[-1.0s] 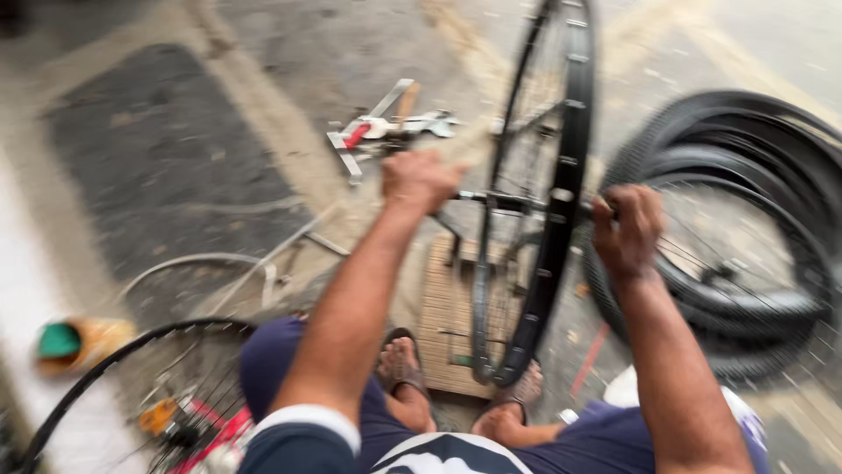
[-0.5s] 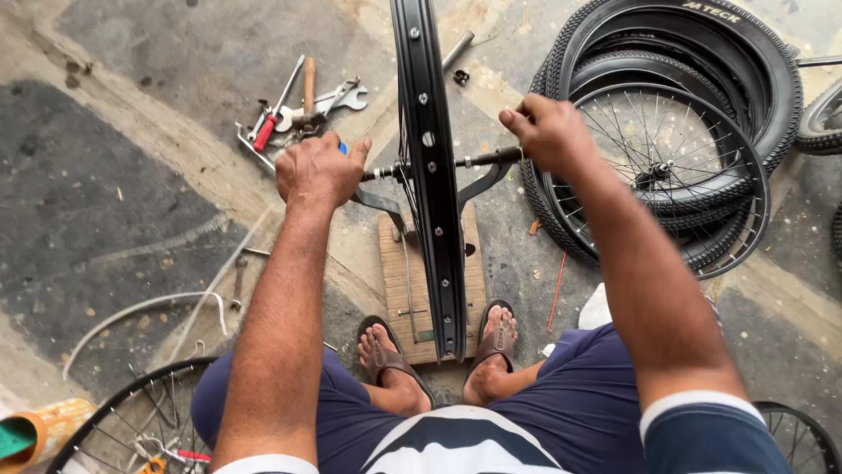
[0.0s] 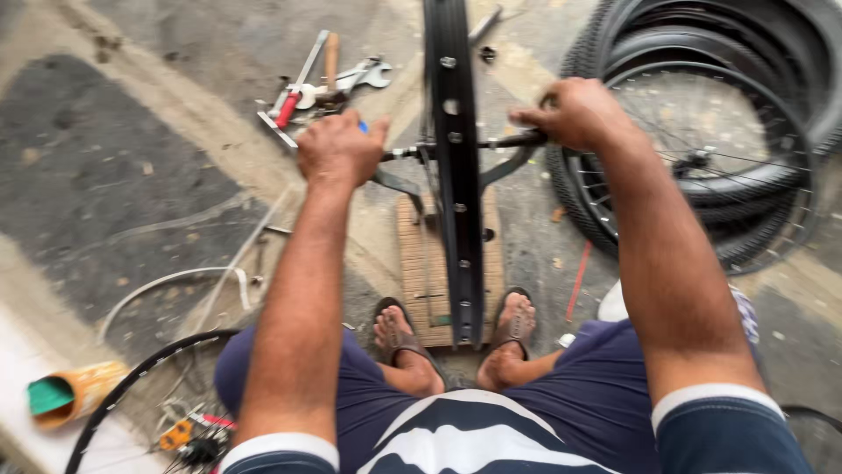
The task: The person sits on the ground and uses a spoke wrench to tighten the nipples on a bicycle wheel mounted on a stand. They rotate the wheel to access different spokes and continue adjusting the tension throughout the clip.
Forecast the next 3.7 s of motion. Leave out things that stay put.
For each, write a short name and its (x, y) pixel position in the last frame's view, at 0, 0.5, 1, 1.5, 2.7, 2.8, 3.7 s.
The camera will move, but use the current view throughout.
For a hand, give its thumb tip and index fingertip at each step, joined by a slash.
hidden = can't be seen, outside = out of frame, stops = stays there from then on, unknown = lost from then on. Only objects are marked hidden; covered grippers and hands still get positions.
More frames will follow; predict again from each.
black spoked bicycle wheel without tire: (454, 151) (454, 151) (454, 151) (454, 151) (455, 129) (458, 133) (409, 132)
truing stand clamp screw with green band: (537, 137) (536, 126) (541, 122) (541, 127) (541, 115) (541, 120) (516, 120)
left hand: (387, 120)/(355, 127) (372, 108)/(344, 110) (377, 104)/(349, 108) (380, 110)/(349, 113) (458, 130)/(431, 79) (459, 130)/(431, 69) (419, 100)/(396, 56)
right hand: (510, 115)/(546, 115) (522, 101)/(541, 83) (529, 114)/(553, 97) (529, 127)/(553, 111) (562, 101)/(544, 94) (564, 111)/(548, 101) (542, 116)/(536, 95)

